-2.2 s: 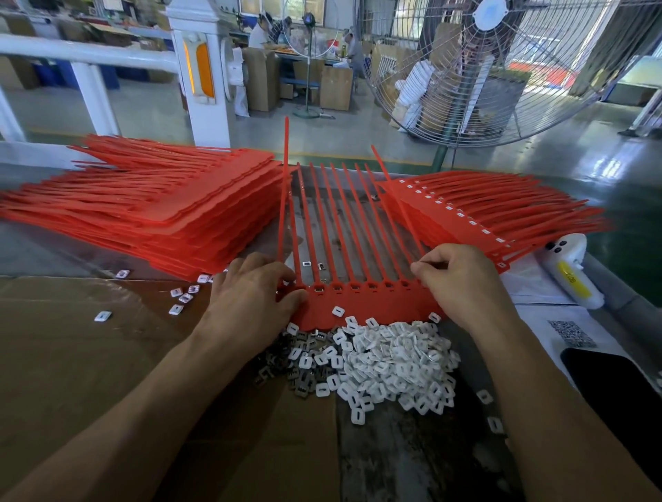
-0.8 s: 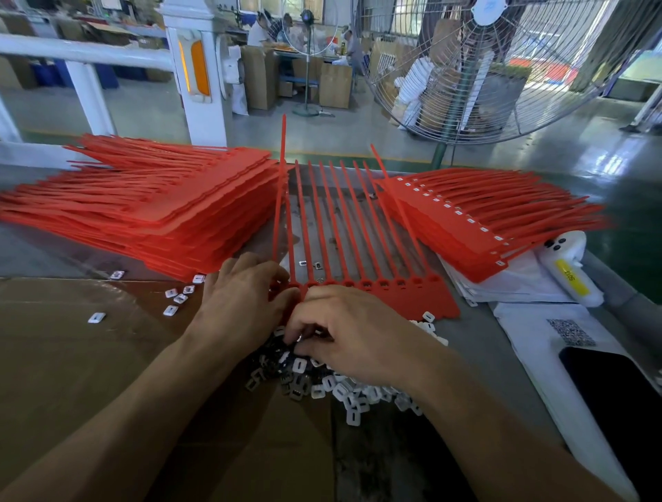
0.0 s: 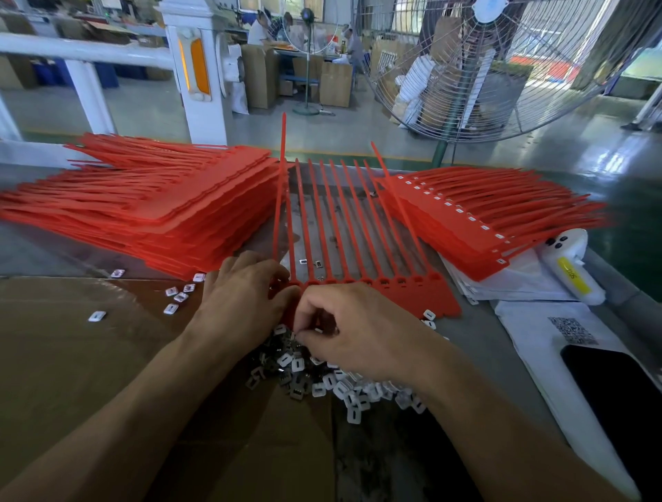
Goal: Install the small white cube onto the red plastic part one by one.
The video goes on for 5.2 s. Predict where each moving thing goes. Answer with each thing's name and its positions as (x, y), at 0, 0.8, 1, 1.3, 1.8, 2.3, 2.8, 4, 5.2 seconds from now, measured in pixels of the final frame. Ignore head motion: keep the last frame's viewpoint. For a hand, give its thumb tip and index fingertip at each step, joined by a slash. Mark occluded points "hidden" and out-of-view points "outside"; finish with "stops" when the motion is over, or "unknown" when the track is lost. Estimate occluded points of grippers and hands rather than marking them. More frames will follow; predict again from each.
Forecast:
right hand: (299, 334)/(298, 335) (351, 277)/(347, 278) (417, 260)/(413, 264) (424, 265)/(418, 271) (415, 268)/(417, 273) (417, 268)/(418, 273) (330, 309)/(328, 309) (323, 303)/(324, 301) (435, 273)/(433, 281)

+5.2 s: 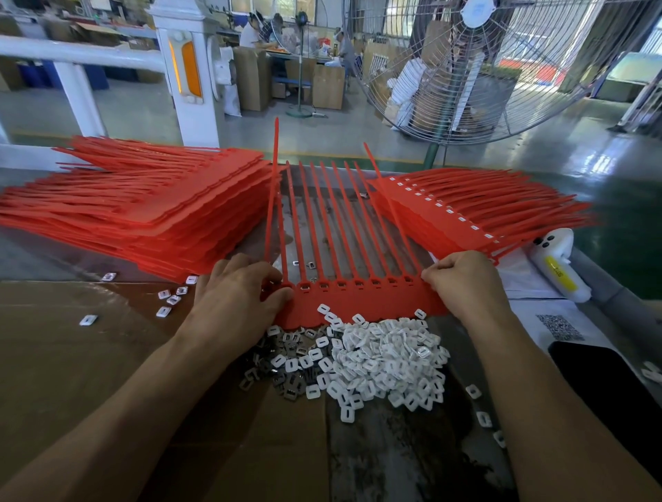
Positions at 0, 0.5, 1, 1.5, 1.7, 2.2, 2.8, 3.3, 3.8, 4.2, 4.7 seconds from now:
small white cube: hidden hidden hidden (355, 327) (353, 307) (332, 285) (325, 271) (322, 270) (273, 283) (272, 290) (273, 293)
left hand: (292, 285)/(284, 271) (291, 285)/(283, 270) (293, 284)/(285, 269) (294, 283)/(285, 267) (296, 275)/(293, 257) (332, 294)/(330, 282) (324, 275)/(318, 279) (328, 282)/(326, 268) (272, 279)/(275, 276) (272, 287)/(277, 280) (268, 287)/(282, 283)
right hand: (427, 273)/(425, 281) (429, 264)/(423, 271) (352, 360)/(346, 321) (350, 326)/(354, 324) (350, 304)/(351, 305) (333, 280)/(328, 277) (329, 277)/(321, 280) (332, 275)/(323, 276) (342, 277)/(330, 277) (339, 281)/(328, 282) (335, 281)/(323, 280)

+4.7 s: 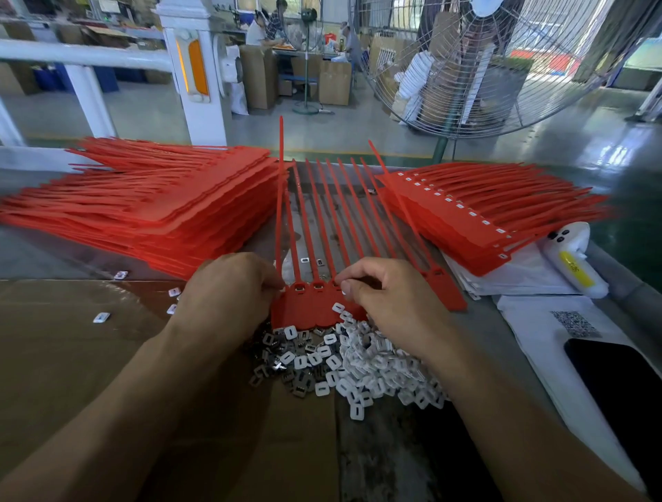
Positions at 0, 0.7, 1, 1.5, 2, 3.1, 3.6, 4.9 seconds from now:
small white cube: (344, 290) (348, 275) (341, 272) (335, 272) (328, 267) (300, 284) (301, 287) hidden
left hand: (276, 284)/(290, 280) (290, 275)/(288, 277) (323, 280)/(332, 260) (329, 273)/(334, 269) (321, 268)/(332, 262) (298, 281)/(301, 273) (298, 281)/(306, 277) (312, 278)/(323, 265)
right hand: (343, 278)/(331, 277) (351, 271)/(342, 271) (344, 268)/(338, 256) (336, 273)/(326, 255) (333, 265)/(324, 272) (344, 265)/(335, 271) (342, 269)/(336, 278) (333, 282)/(337, 285)

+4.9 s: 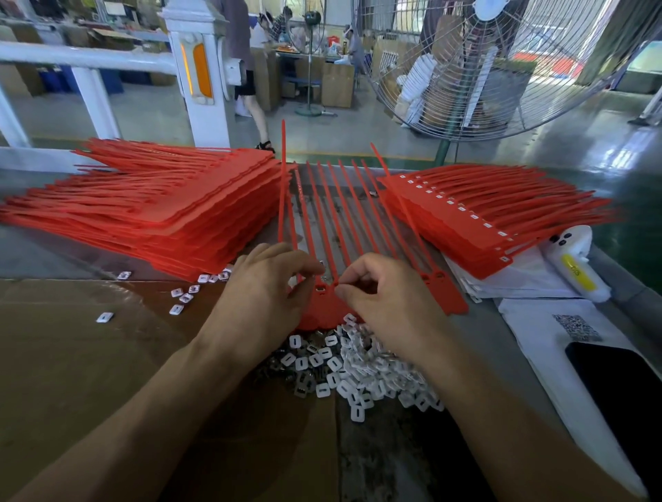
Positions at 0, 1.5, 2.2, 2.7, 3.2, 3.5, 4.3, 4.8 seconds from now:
small white cube: hidden (350, 319) (350, 319) (350, 317) (350, 319) (351, 298) (352, 275) (341, 286)
left hand: (313, 280)/(325, 267) (321, 281)/(319, 275) (327, 291)/(334, 279) (324, 289)/(330, 283) (322, 293)/(327, 282) stops
right hand: (335, 285)/(338, 287) (347, 271)/(343, 268) (347, 274)/(343, 276) (348, 312)/(337, 306) (345, 315)/(348, 313) (350, 293)/(343, 289) (354, 269)/(350, 273) (344, 277)/(336, 276)

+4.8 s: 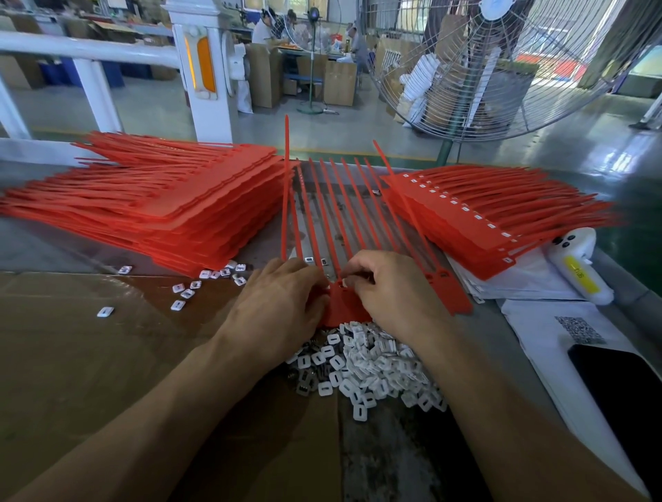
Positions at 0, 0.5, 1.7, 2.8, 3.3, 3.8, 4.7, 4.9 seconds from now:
small white cube: hidden hidden hidden hidden hidden (367, 322) (361, 280) (362, 280)
right hand: (347, 274)/(338, 273) (344, 274)/(335, 273) (359, 284)/(334, 280) (368, 314)/(375, 316) (362, 321)/(371, 317) (363, 315)/(371, 319) (358, 267)/(359, 270) (364, 265)/(359, 267)

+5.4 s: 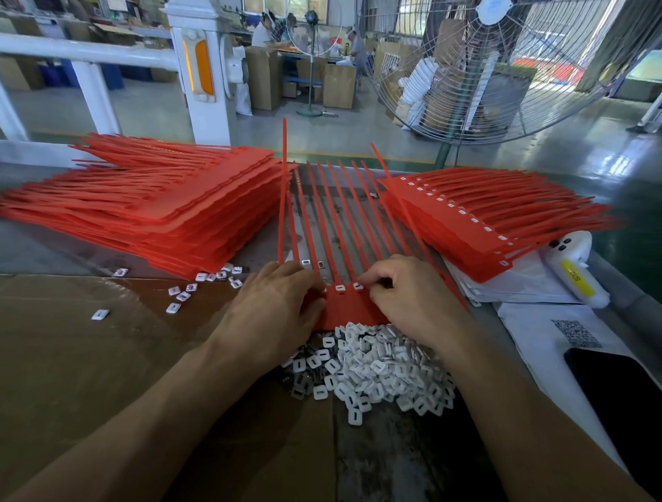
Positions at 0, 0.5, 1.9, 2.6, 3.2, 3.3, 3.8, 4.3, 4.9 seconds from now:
small white cube: hidden hidden (348, 328) (363, 301) (374, 280) (375, 277) hidden hidden (383, 274)
right hand: (374, 280)/(356, 278) (371, 283)/(351, 278) (348, 325)/(351, 325) (366, 278)/(356, 275) (372, 270)/(365, 273) (373, 272)/(364, 270) (386, 261)/(375, 257) (393, 254)/(383, 253) (387, 261)/(387, 274)

